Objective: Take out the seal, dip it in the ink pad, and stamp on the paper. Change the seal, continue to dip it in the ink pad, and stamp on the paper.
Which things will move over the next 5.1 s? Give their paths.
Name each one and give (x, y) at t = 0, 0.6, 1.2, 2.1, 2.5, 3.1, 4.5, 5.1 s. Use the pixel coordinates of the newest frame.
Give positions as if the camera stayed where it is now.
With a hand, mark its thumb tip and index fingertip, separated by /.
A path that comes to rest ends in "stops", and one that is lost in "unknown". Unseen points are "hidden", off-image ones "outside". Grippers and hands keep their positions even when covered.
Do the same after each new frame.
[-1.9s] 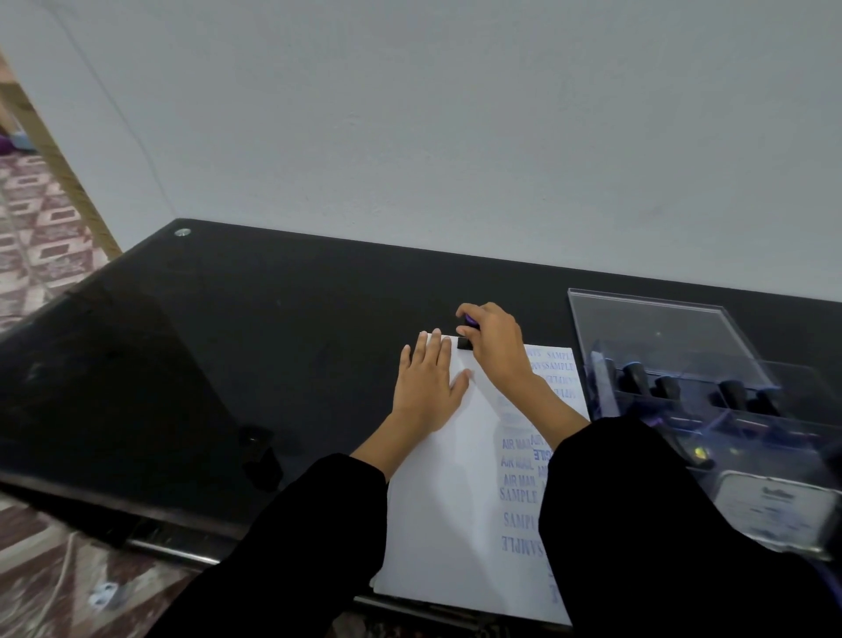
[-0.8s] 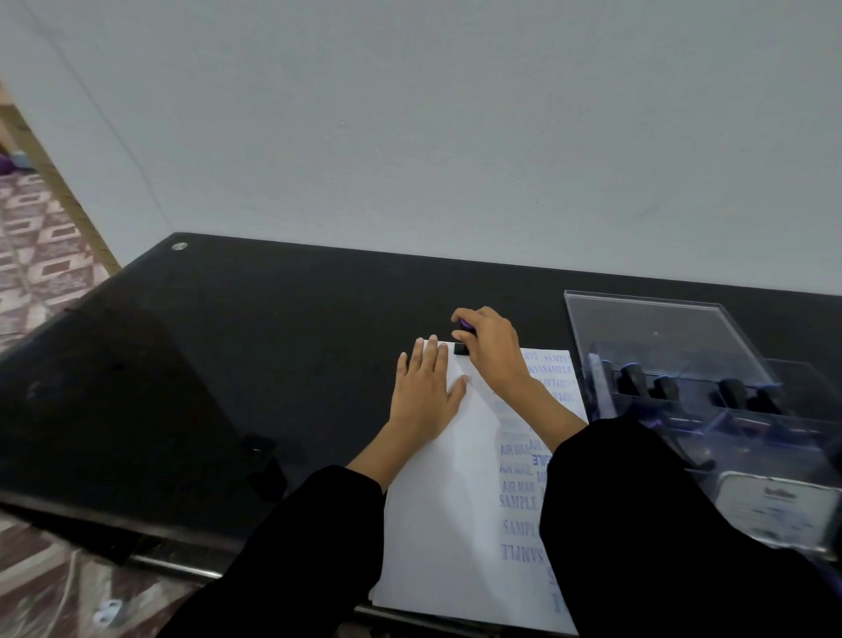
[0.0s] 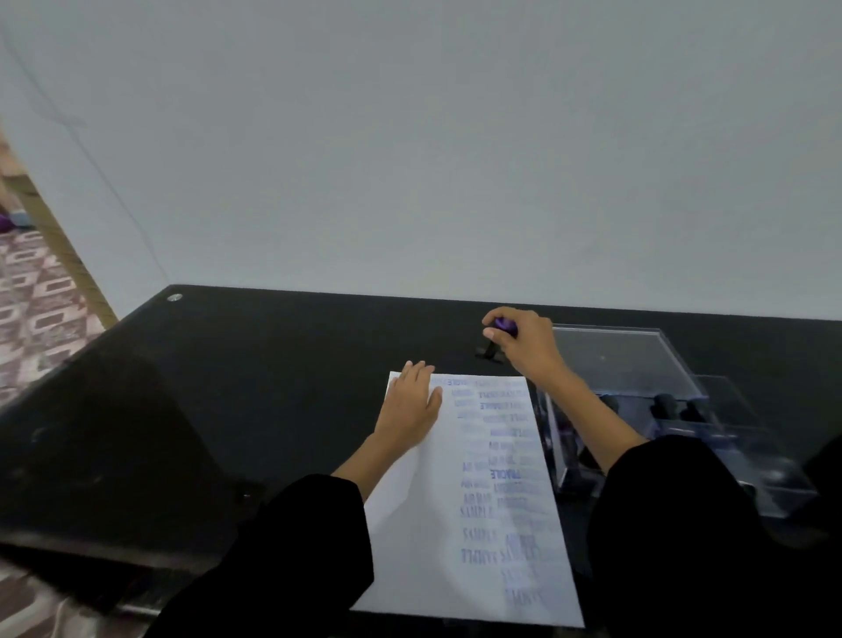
black stamp with purple top: (497, 339) (647, 417) (649, 447) hidden hidden hidden (622, 477) (622, 477)
black stamp with purple top: hidden (606, 451) (606, 451) (606, 443) (633, 430) (748, 498) (704, 589) (701, 580)
left hand: (437, 383)/(430, 361) (591, 454)/(589, 431) (610, 463)/(585, 407) (608, 463)/(583, 406) (620, 465)/(592, 402) (692, 547)/(661, 465) (685, 617)/(627, 523) (680, 613)/(627, 522)
right hand: (487, 329)/(485, 324) (623, 408)/(636, 387) (633, 439)/(638, 424) (600, 443)/(617, 426) (611, 430)/(625, 404) (716, 500)/(720, 466) (688, 573)/(697, 574) (684, 568)/(698, 568)

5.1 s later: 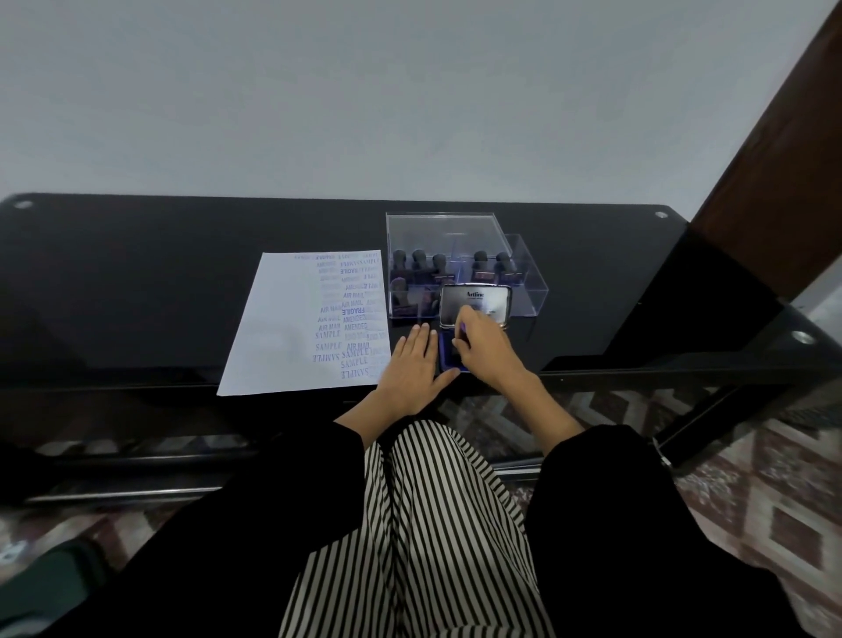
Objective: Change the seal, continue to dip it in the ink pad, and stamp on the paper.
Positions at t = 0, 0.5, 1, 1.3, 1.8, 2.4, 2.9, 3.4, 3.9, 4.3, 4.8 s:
black stamp with purple top: (462, 339) (462, 335) (462, 341) (462, 337) (462, 338) (458, 318) (354, 241) (301, 245) (296, 246) (296, 251) (291, 253)
left hand: (455, 366)/(432, 326) (456, 366)/(433, 325) (456, 368)/(432, 326) (456, 367)/(432, 326) (457, 368)/(432, 325) (423, 341)/(424, 311) (296, 261)/(301, 247) (281, 266)/(275, 244) (285, 271)/(275, 251) stops
right hand: (458, 339)/(461, 333) (457, 337)/(459, 331) (458, 344)/(459, 337) (456, 340)/(458, 332) (457, 341)/(460, 334) (449, 321)/(454, 318) (349, 237)/(351, 235) (295, 243)/(296, 238) (292, 243)/(293, 239) stops

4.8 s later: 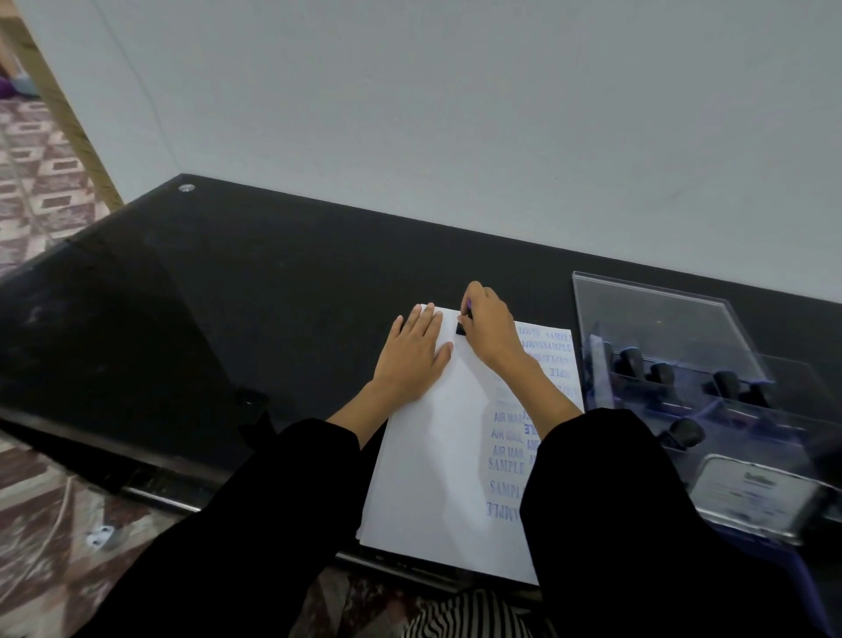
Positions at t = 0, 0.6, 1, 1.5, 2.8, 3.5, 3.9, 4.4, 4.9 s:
black stamp with purple top: (464, 320) (464, 320) (466, 319) (466, 319) (475, 317) (611, 344) (653, 392) (639, 392) (643, 412)
left hand: (449, 338)/(438, 304) (449, 338)/(437, 305) (449, 338)/(437, 305) (448, 338)/(438, 305) (447, 338)/(436, 306) (584, 413)/(586, 395) (617, 463)/(621, 444) (639, 442)/(641, 423) (644, 422)/(630, 378)
right hand: (460, 308)/(467, 304) (460, 310)/(463, 306) (461, 307)/(466, 302) (462, 307)/(468, 302) (473, 308)/(478, 304) (610, 339)/(623, 339) (649, 400)/(658, 393) (634, 391)/(653, 370) (651, 405)/(667, 424)

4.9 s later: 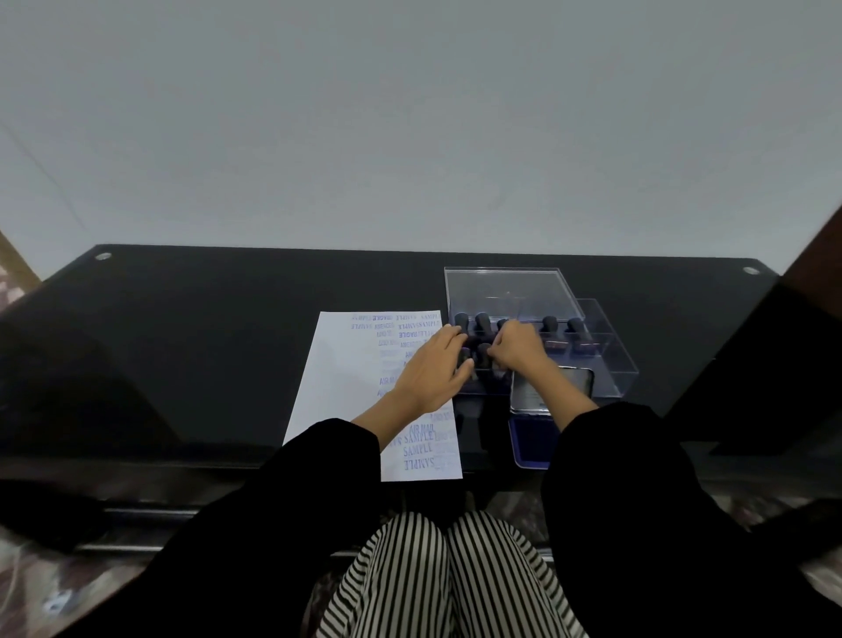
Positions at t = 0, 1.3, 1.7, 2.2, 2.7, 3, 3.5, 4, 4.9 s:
black stamp with purple top: hidden (486, 332) (555, 346) (581, 405) (556, 424) (545, 424) (540, 430) (540, 445) (541, 441)
left hand: (470, 355)/(464, 330) (493, 361)/(475, 310) (515, 382)/(502, 336) (523, 445)/(504, 404) (540, 469)/(506, 405) (538, 465)/(507, 405) stops
right hand: (488, 347)/(498, 357) (477, 321)/(488, 327) (540, 339)/(564, 326) (559, 408)/(564, 392) (537, 430)/(541, 411) (530, 417)/(539, 420) (537, 428)/(540, 424) (543, 445)/(537, 439) (541, 439)/(536, 434)

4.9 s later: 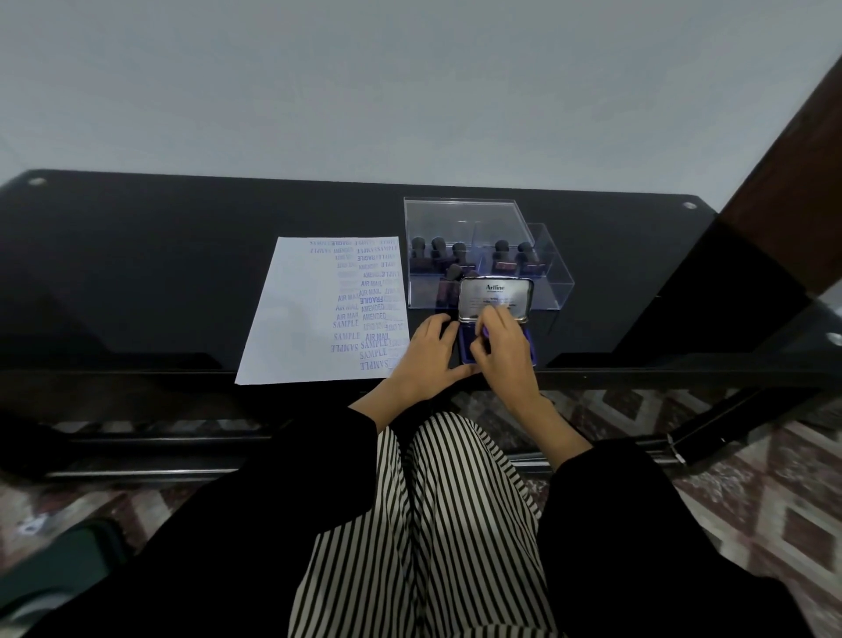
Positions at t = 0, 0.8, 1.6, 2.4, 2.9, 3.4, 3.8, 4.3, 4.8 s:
black stamp with purple top: (483, 339) (484, 339) (447, 267) (319, 236) (317, 242) stops
left hand: (478, 362)/(455, 316) (479, 361)/(454, 317) (396, 284)/(384, 256) (295, 258)/(290, 237) stops
right hand: (484, 341)/(480, 336) (484, 341)/(480, 336) (443, 268)/(440, 264) (311, 233)/(311, 227) (309, 239)/(310, 234) stops

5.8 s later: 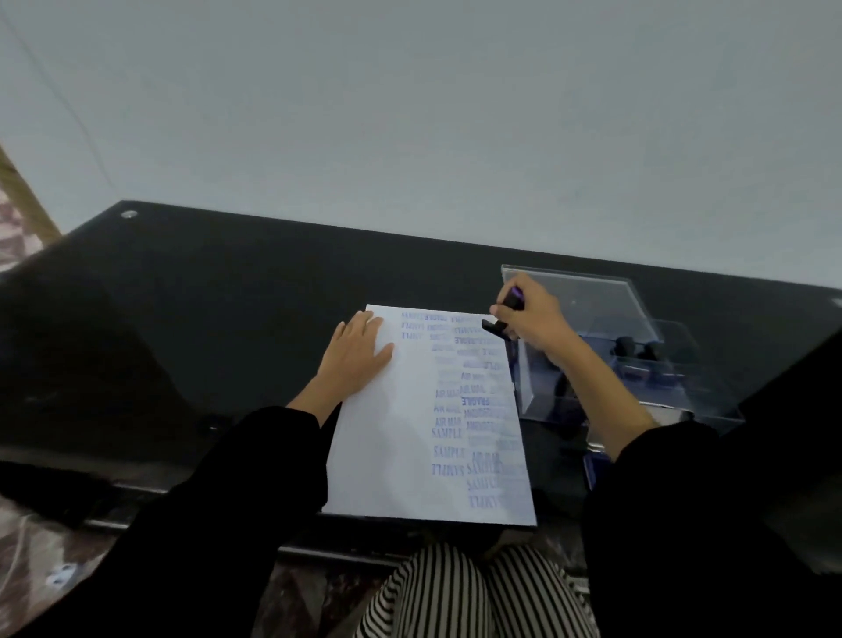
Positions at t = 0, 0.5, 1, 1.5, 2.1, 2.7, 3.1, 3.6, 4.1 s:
black stamp with purple top: (507, 313) (627, 380) (705, 477) (668, 496) (657, 482) (660, 485) (661, 487) (659, 483) (657, 480)
left hand: (387, 343)/(377, 318) (529, 381)/(537, 352) (632, 491)/(631, 449) (641, 535)/(607, 457) (649, 532)/(589, 447) (633, 521)/(585, 443) (644, 526)/(585, 445) (643, 526)/(585, 447) (637, 521)/(583, 440)
right hand: (493, 305)/(502, 302) (605, 365)/(625, 367) (670, 473)/(697, 480) (658, 496)/(666, 494) (651, 489)/(653, 484) (651, 487)/(659, 488) (653, 489)/(659, 490) (654, 491)/(657, 487) (650, 486)/(657, 484)

